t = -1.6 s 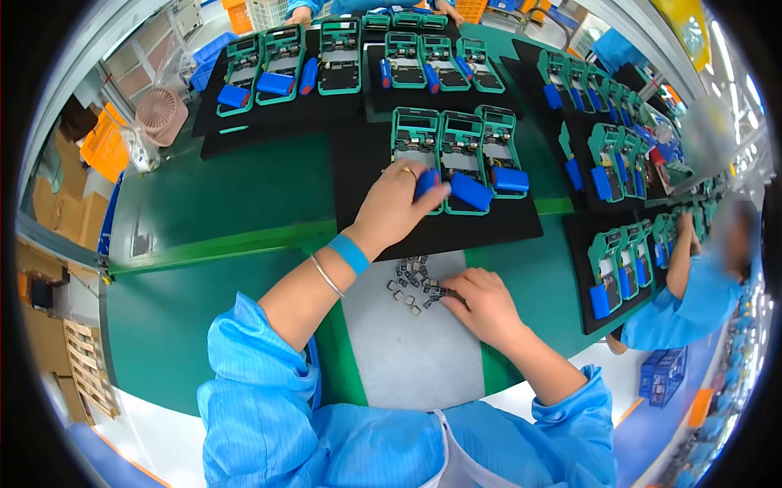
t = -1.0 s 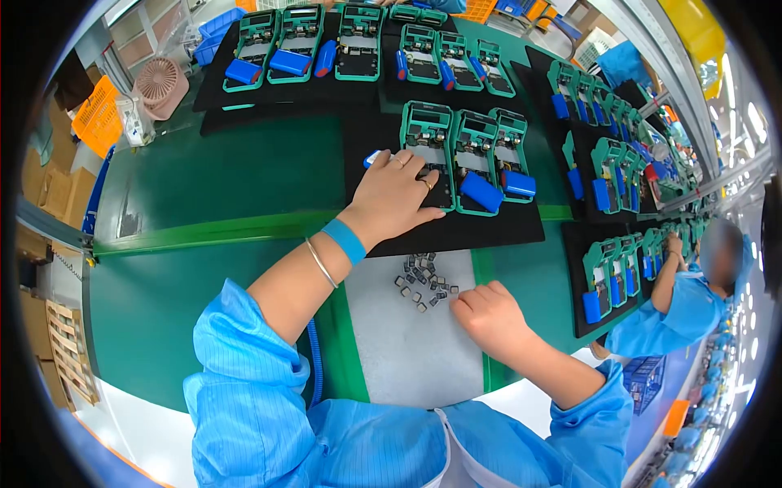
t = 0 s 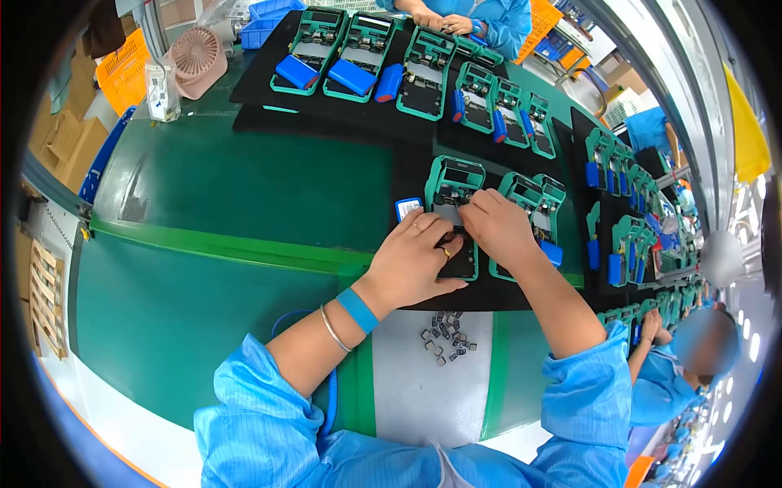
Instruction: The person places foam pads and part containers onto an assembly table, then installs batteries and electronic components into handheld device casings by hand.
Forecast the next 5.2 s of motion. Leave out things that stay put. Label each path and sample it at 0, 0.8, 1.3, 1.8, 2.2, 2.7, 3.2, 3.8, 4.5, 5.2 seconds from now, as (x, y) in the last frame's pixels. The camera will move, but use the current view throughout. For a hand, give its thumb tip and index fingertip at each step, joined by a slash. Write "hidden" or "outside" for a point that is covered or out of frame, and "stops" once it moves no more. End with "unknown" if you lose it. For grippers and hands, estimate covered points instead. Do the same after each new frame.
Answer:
green device casing: (518, 207) (518, 207) (518, 207) (518, 207) (518, 207) (509, 224) stops
blue battery pack: (513, 255) (513, 255) (513, 255) (526, 261) (495, 230) (482, 218) stops
left hand: (456, 282)/(459, 242) (456, 283)/(458, 242) (450, 279)/(458, 241) (524, 282)/(530, 255) (495, 214)/(502, 203) (506, 285)/(517, 248) (506, 285)/(506, 245) stops
right hand: (470, 221)/(473, 219) (473, 212)/(471, 205) (489, 332)/(490, 328) (483, 347)/(485, 350) (489, 352)/(489, 348) (491, 355)/(492, 352) (521, 235)/(524, 233) (520, 229)/(521, 226) (488, 349)/(490, 344) (477, 354)/(478, 350)

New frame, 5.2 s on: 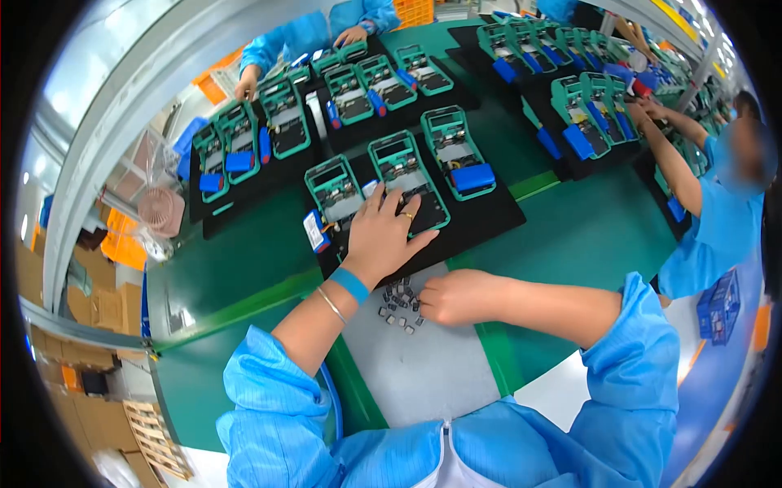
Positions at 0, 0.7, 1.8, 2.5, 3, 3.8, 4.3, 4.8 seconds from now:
black foam pad: (413, 201) (413, 201) (413, 201) (413, 201) (413, 201) (413, 204) (498, 285) (600, 253)
green device casing: (338, 204) (338, 204) (338, 204) (338, 204) (338, 204) (346, 206) (443, 263) (577, 257)
green device casing: (407, 181) (402, 182) (402, 182) (402, 182) (402, 182) (411, 184) (517, 261) (617, 227)
green device casing: (457, 151) (457, 151) (467, 157) (471, 158) (469, 159) (464, 157) (561, 237) (630, 201)
blue battery pack: (315, 231) (315, 231) (315, 231) (315, 231) (315, 231) (316, 229) (402, 274) (567, 293)
blue battery pack: (370, 190) (370, 190) (370, 190) (370, 190) (370, 190) (381, 200) (488, 272) (614, 248)
blue battery pack: (473, 177) (445, 153) (436, 172) (436, 172) (436, 172) (442, 177) (539, 257) (624, 221)
left hand: (430, 233)/(414, 201) (442, 147)/(430, 127) (481, 204)/(472, 179) (474, 190)/(467, 178) (478, 202)/(471, 176) (309, 263)/(307, 254) (391, 319)/(381, 296) (563, 340)/(545, 314)
right hand: (440, 310)/(440, 306) (484, 312)/(489, 310) (477, 158)/(475, 154) (478, 159)/(475, 155) (480, 150)/(473, 143) (514, 212)/(517, 195) (591, 310)/(594, 294) (597, 332)/(628, 306)

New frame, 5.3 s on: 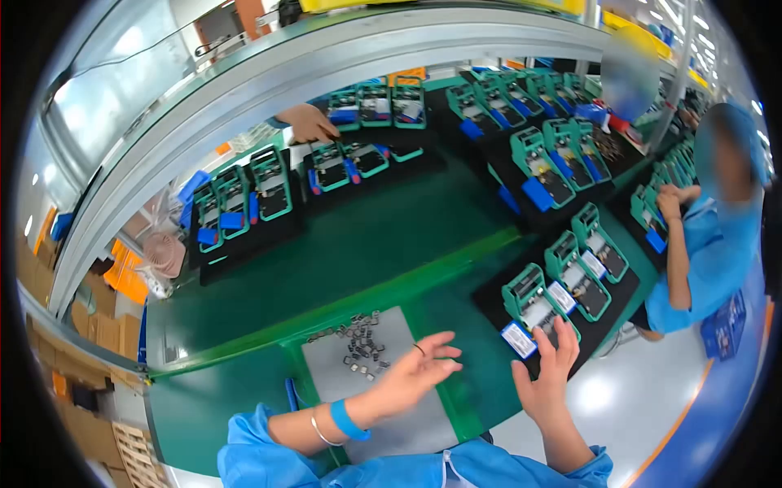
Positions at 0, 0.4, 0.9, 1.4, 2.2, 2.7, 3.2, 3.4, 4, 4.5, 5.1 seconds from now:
black foam pad: (560, 299) (560, 299) (560, 299) (560, 299) (560, 299) (560, 299) (568, 290) (573, 284) (589, 271) stops
green device casing: (538, 307) (538, 307) (538, 307) (538, 307) (538, 307) (538, 307) (545, 310) (551, 298) (573, 292) stops
green device casing: (577, 276) (577, 276) (577, 276) (577, 276) (577, 276) (577, 276) (578, 275) (584, 269) (600, 261) stops
green device casing: (599, 243) (599, 243) (599, 243) (599, 243) (599, 243) (599, 243) (600, 243) (606, 242) (618, 235) stops
blue battery pack: (561, 296) (561, 296) (561, 296) (561, 296) (561, 296) (561, 296) (562, 298) (567, 289) (583, 276) stops
blue battery pack: (593, 264) (593, 264) (593, 264) (593, 264) (593, 264) (593, 264) (593, 263) (600, 260) (611, 250) stops
black foam pad: (373, 128) (373, 128) (373, 128) (339, 144) (363, 216) (382, 240) (385, 243) (385, 243) (387, 233) (392, 231) (384, 237)
green device casing: (343, 110) (343, 110) (343, 110) (347, 142) (353, 196) (361, 212) stops
green device casing: (375, 105) (375, 105) (375, 105) (383, 133) (397, 178) (405, 194) stops
green device casing: (408, 102) (408, 102) (408, 102) (397, 134) (437, 172) (452, 190) (451, 193) (450, 193) (453, 191) (459, 189) (453, 191)
blue battery pack: (343, 117) (343, 117) (343, 117) (350, 156) (364, 223) (369, 240) stops
blue battery pack: hidden (365, 130) hidden hidden (414, 204) (418, 219) stops
blue battery pack: hidden (408, 130) (408, 130) (425, 153) (457, 201) (464, 215) stops
left hand: (452, 367)/(452, 334) (334, 273)/(331, 257) (331, 195)/(309, 203) (320, 173)/(301, 184) (318, 281)/(311, 272) (311, 296)/(302, 286) (315, 311)/(312, 299) (314, 312)/(313, 298) (317, 317)/(311, 299) (317, 317)/(317, 303) (301, 298)/(300, 287)
right hand: (517, 366)/(535, 331) (437, 303)/(427, 256) (425, 168)/(450, 151) (427, 146)/(443, 144) (461, 207)/(489, 238) (470, 225)/(495, 248) (494, 328)/(492, 323) (500, 312)/(499, 308) (558, 193)/(574, 199) (576, 188)/(575, 208) (559, 165)/(574, 163)

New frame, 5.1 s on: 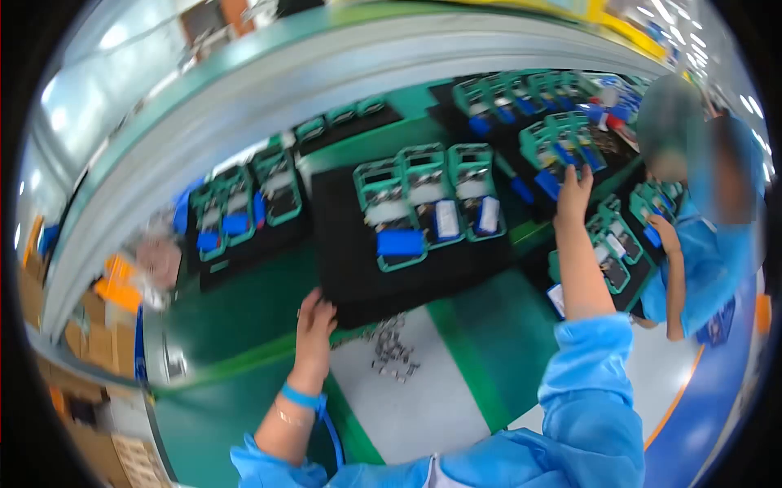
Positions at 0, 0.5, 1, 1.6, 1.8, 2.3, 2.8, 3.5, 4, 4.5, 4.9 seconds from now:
green device casing: (389, 213) (386, 220) (371, 231) (385, 215) (384, 221) (384, 221) (389, 219) (387, 218) (384, 217) (361, 218) (358, 219)
green device casing: (430, 195) (427, 199) (413, 195) stops
blue battery pack: (400, 243) (403, 246) (388, 255) (420, 243) (398, 250) (368, 225) (318, 246) stops
left hand: (324, 305)/(318, 292) (334, 292)/(336, 302) (344, 273)/(327, 249) (426, 259)/(418, 232) (368, 212)/(367, 196) (383, 222)/(367, 202) (411, 278)/(405, 243) (411, 276)/(402, 245) (410, 273)/(401, 248) (388, 269)/(380, 243) (458, 242)/(459, 205)
right hand: (571, 165)/(583, 163) (420, 374)/(411, 367) (437, 355)/(441, 353) (433, 360)/(430, 356) (429, 362)/(426, 357) (431, 284)/(429, 280) (410, 220)/(409, 218) (406, 216)/(404, 214) (396, 228)/(398, 225) (421, 363)/(421, 358) (432, 363)/(431, 357)

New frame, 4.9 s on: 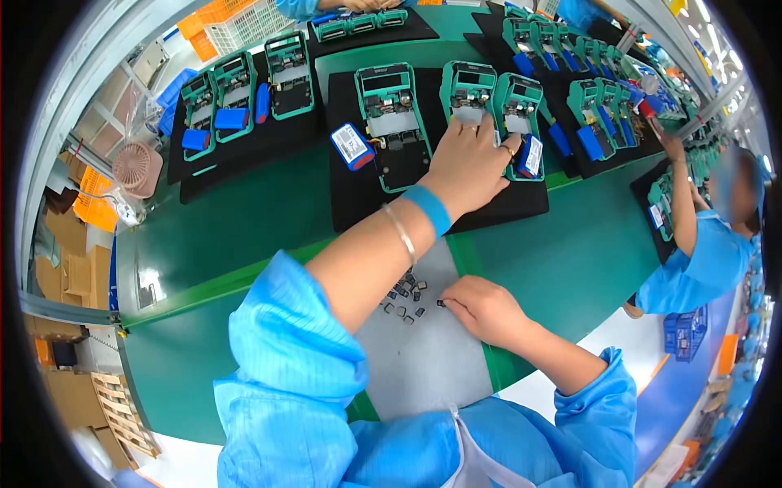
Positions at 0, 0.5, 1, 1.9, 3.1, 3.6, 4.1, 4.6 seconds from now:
blue battery pack: (499, 144) (443, 144) hidden hidden hidden hidden hidden (438, 151)
small memory card: (441, 303) (439, 299) (485, 169) hidden hidden hidden hidden hidden
left hand: (502, 173)/(514, 134) (444, 169)/(430, 133) (471, 185)/(478, 144) (472, 186)/(477, 144) (472, 186)/(476, 148) (473, 185)/(475, 148) (471, 184)/(475, 148) (525, 189)/(534, 147)
right hand: (450, 307)/(450, 300) (459, 314)/(455, 307) (498, 183)/(495, 174) (486, 130)/(485, 124) (425, 317)/(422, 309) (438, 324)/(440, 315) (449, 317)/(449, 312) (510, 278)/(513, 277)

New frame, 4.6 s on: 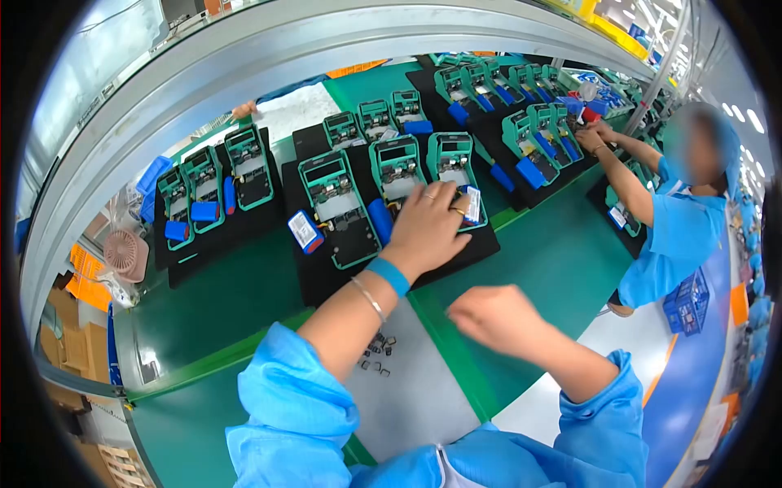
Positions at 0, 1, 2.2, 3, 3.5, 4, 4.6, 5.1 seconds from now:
black foam pad: (391, 222) (391, 222) (391, 222) (391, 222) (411, 227) (534, 323) (578, 272) (562, 285)
green device casing: (337, 207) (337, 207) (337, 207) (337, 207) (361, 214) (516, 332) (567, 270) (549, 263)
green device casing: (400, 185) (400, 185) (400, 185) (400, 185) (425, 199) (559, 305) (590, 242) (577, 246)
green device casing: (455, 178) (447, 177) (455, 177) (457, 177) (475, 178) (591, 272) (607, 216) (599, 238)
blue battery pack: (305, 231) (305, 231) (305, 231) (313, 231) (318, 231) (484, 358) (557, 293) hidden
blue battery pack: (381, 221) (381, 221) (381, 221) (381, 221) (402, 232) (543, 341) (590, 271) hidden
blue battery pack: (470, 205) (451, 212) (450, 206) (437, 205) (456, 210) (568, 302) (596, 242) hidden
left hand: (466, 237)/(466, 198) (463, 225)/(453, 192) (467, 221)/(459, 188) (352, 233)/(336, 194) (320, 273)/(316, 255) (479, 403)/(461, 384) (549, 325)/(542, 323) (397, 278)/(391, 261)
right hand: (460, 320)/(463, 318) (464, 189)/(464, 182) (475, 183)/(476, 177) (483, 182)/(482, 182) (493, 188)/(499, 191) (594, 276)/(588, 278) (604, 264)/(606, 251) (470, 338)/(457, 327)

